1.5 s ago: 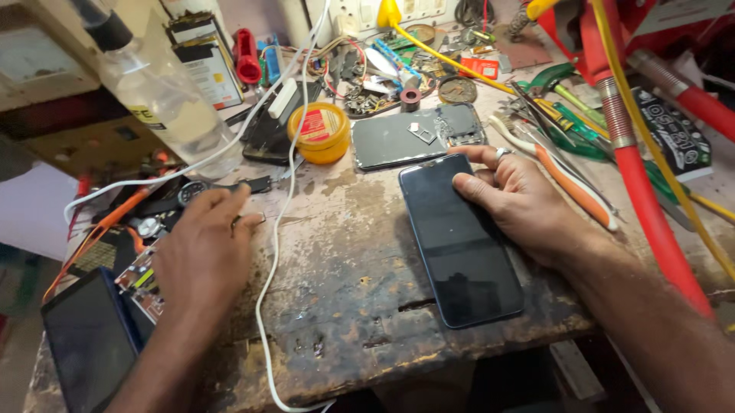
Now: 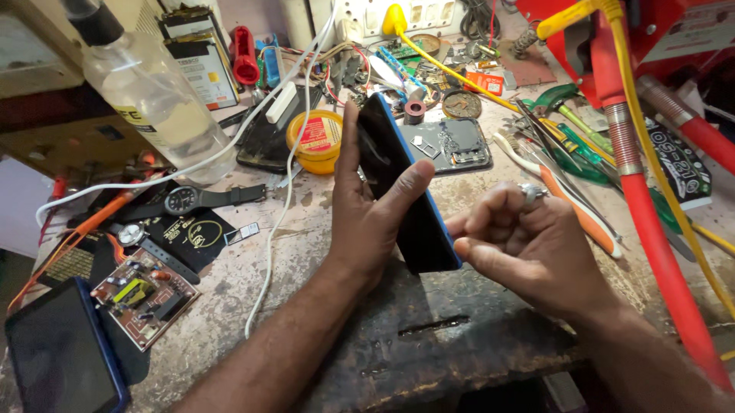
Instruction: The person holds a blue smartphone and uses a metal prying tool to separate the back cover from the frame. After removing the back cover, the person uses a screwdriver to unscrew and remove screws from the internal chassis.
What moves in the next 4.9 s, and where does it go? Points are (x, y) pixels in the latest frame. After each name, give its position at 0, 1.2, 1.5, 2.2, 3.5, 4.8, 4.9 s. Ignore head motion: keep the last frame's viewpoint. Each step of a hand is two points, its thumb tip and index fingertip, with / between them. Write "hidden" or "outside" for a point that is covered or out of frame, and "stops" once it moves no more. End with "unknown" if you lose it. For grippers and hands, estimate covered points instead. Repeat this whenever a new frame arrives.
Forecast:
blue smartphone: (404, 189) (432, 255) (458, 256) (473, 260) (508, 236) (503, 291) (502, 291)
left hand: (426, 177)/(353, 113) (416, 199)/(375, 164) (427, 209)/(410, 179) (488, 245)/(434, 213) (480, 245)/(456, 211) (489, 264)/(464, 233) (493, 268)/(463, 235)
right hand: (472, 252)/(479, 237) (483, 314)/(489, 254) (490, 269)/(488, 222) (497, 214)/(487, 204) (556, 249)/(554, 247) (511, 269)/(503, 222) (510, 261)/(505, 220)

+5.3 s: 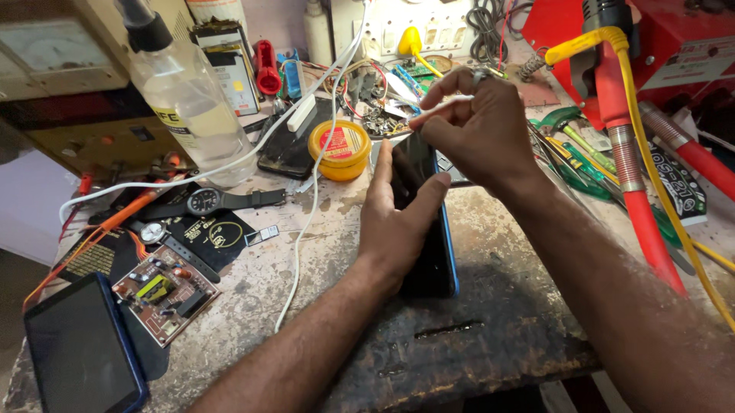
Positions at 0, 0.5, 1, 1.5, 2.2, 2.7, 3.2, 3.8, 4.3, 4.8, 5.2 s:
blue smartphone: (428, 218) (391, 193) (408, 159) (431, 153) (462, 173) (434, 179) (430, 166) (510, 167) (548, 201) (533, 201) (530, 194)
left hand: (442, 178)/(386, 142) (388, 140)/(367, 110) (443, 151)/(331, 88) (478, 176)/(321, 71) (535, 258)/(342, 27) (507, 262)/(326, 34) (493, 267)/outside (500, 286)/(421, 23) (520, 312)/(471, 53) (513, 309)/(456, 58) (503, 299)/(456, 53)
right hand: (427, 120)/(426, 100) (451, 307)/(472, 193) (494, 298)/(515, 185) (525, 290)/(546, 171) (495, 80)/outside (443, 71)/outside outside (653, 116)/(654, 104) (695, 168)/(660, 29) (673, 177)/(607, 2) (671, 164)/(627, 130)

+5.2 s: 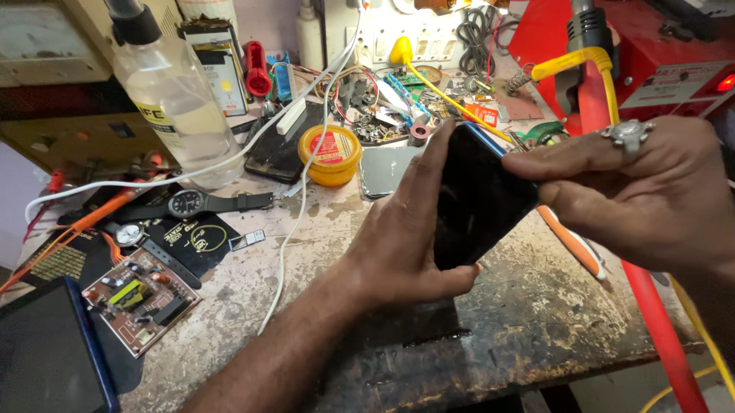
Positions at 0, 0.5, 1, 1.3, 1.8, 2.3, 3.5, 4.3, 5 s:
blue smartphone: (480, 201) (444, 191) (429, 171) (440, 181) (442, 193) (457, 204) (480, 187) (502, 211) (512, 211)
left hand: (465, 267)/(438, 118) (461, 226)/(416, 124) (445, 208)/(387, 90) (452, 224)/(394, 89) (457, 201)/(397, 80) (486, 232)/(429, 73) (485, 268)/(427, 96) (512, 287)/(459, 140) (520, 285)/(476, 142)
right hand: (552, 186)/(531, 166) (500, 190)/(496, 114) (446, 266)/(442, 170) (467, 270)/(450, 172) (470, 271)/(458, 239) (481, 162)/(473, 85) (559, 173)/(550, 157) (590, 199)/(584, 180) (593, 198)/(592, 180)

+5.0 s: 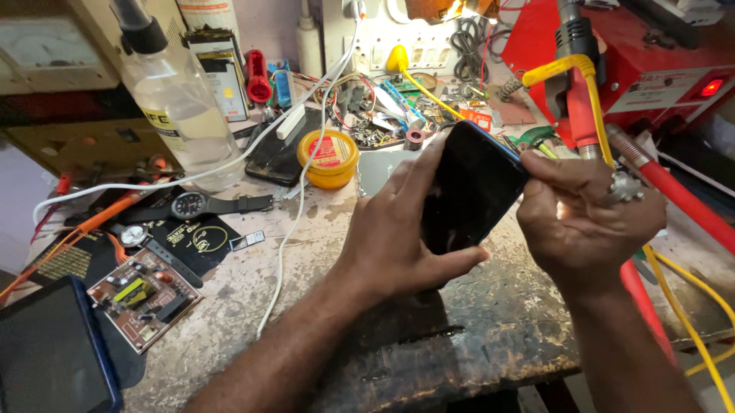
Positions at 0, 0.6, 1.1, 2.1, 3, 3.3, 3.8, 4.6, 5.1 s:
blue smartphone: (471, 192) (478, 198) (464, 202) (438, 180) (420, 195) (430, 201) (426, 204) (457, 210) (471, 216)
left hand: (480, 256)/(439, 133) (486, 268)/(451, 138) (482, 262)/(436, 126) (417, 164)/(423, 141) (442, 201)/(389, 119) (441, 208)/(392, 95) (398, 150)/(399, 100) (386, 161)/(410, 138) (400, 183)/(425, 136)
right hand: (536, 178)/(536, 163) (546, 181)/(545, 176) (564, 172)/(528, 146) (442, 209)/(462, 167) (429, 265)/(424, 202) (448, 272)/(442, 199) (444, 268)/(446, 189) (475, 282)/(483, 198) (486, 286)/(497, 203)

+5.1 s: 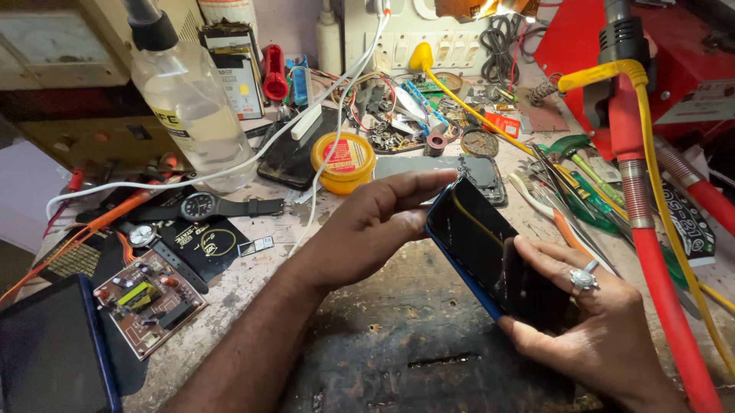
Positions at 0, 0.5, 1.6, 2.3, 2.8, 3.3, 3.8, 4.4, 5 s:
blue smartphone: (496, 257) (497, 275) (504, 290) (519, 259) (520, 257) (521, 268) (539, 274) (514, 264) (443, 236)
left hand: (428, 224)/(454, 177) (421, 252)/(461, 179) (434, 209)/(429, 183) (450, 215)/(471, 158) (437, 227)/(473, 167) (437, 241)/(462, 160) (459, 205)/(449, 135) (459, 220)/(467, 159) (458, 245)/(449, 194)
right hand: (508, 323)/(522, 243) (518, 349)/(523, 260) (529, 360)/(535, 275) (533, 344)/(549, 252) (529, 336)/(550, 249) (536, 344)/(551, 257) (568, 330)/(541, 259) (572, 291)/(494, 270) (558, 273)/(549, 260)

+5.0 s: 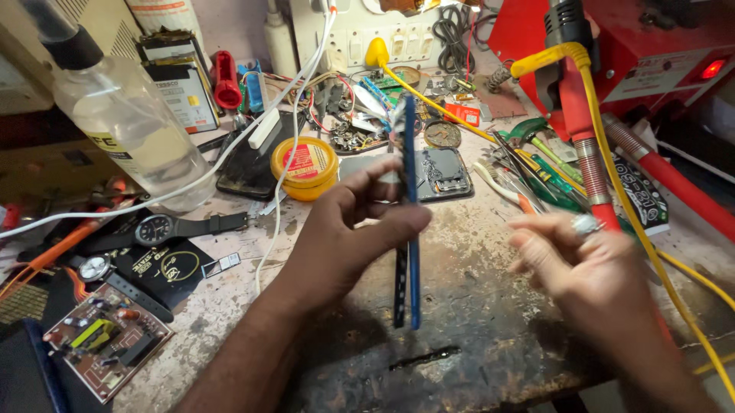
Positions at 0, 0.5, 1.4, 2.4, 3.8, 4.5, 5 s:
blue smartphone: (408, 216) (409, 238) (396, 254) (389, 261) (404, 290) (397, 278) (380, 261)
thin metal prying tool: hidden hidden hidden hidden (474, 212) (542, 217) (454, 224)
left hand: (420, 221)/(411, 176) (426, 286)/(384, 197) (409, 308)/(366, 229) (401, 315)/(359, 236) (453, 292)/(375, 157) (457, 288)/(363, 149) (444, 269)/(358, 144)
right hand: (518, 239)/(510, 229) (561, 201)/(562, 188) (498, 142)/(500, 135) (446, 82)/(459, 86) (487, 234)/(480, 183) (502, 226)/(490, 204) (461, 253)/(460, 201)

